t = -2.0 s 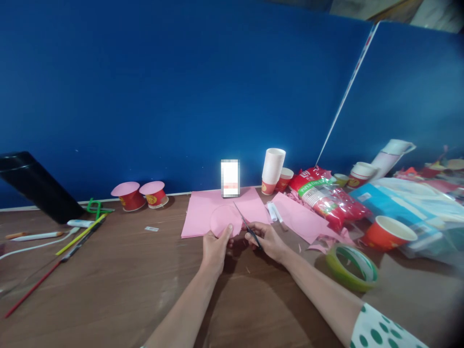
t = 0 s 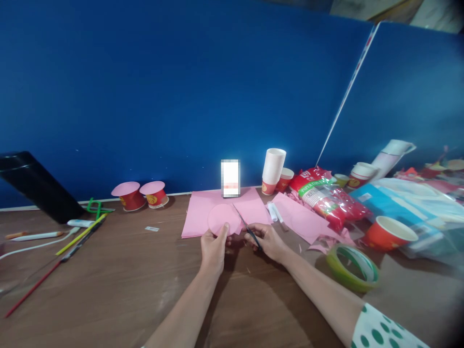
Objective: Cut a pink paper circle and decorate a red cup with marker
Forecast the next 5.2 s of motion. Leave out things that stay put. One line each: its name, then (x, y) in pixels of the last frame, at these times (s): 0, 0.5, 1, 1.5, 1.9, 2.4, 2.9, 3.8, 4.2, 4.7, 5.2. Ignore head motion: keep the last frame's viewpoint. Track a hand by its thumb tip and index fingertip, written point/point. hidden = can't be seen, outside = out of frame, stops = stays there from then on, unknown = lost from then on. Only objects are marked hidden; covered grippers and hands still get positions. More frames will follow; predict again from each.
pink paper circle: (224, 220) (222, 220) (217, 219) (198, 216) (212, 219) (217, 219) (223, 218) (228, 219) stops
black-handled scissors: (248, 228) (253, 224) (255, 221) (254, 214) (252, 216) (250, 219) (252, 219) (249, 226) stops
left hand: (231, 224)/(228, 229) (231, 223)/(226, 230) (229, 224)/(222, 228) (209, 221)/(206, 222) (222, 224)/(219, 225) (227, 225)/(225, 227) (232, 227)/(226, 226) (233, 224)/(230, 232) stops
right hand: (242, 237)/(242, 234) (248, 228)/(246, 226) (248, 227)/(247, 222) (253, 226)/(253, 210) (253, 227)/(249, 215) (251, 229)/(247, 218) (246, 228)/(248, 221) (244, 235)/(241, 228) (245, 235)/(242, 229) (246, 233)/(240, 229) (244, 236)/(240, 229)

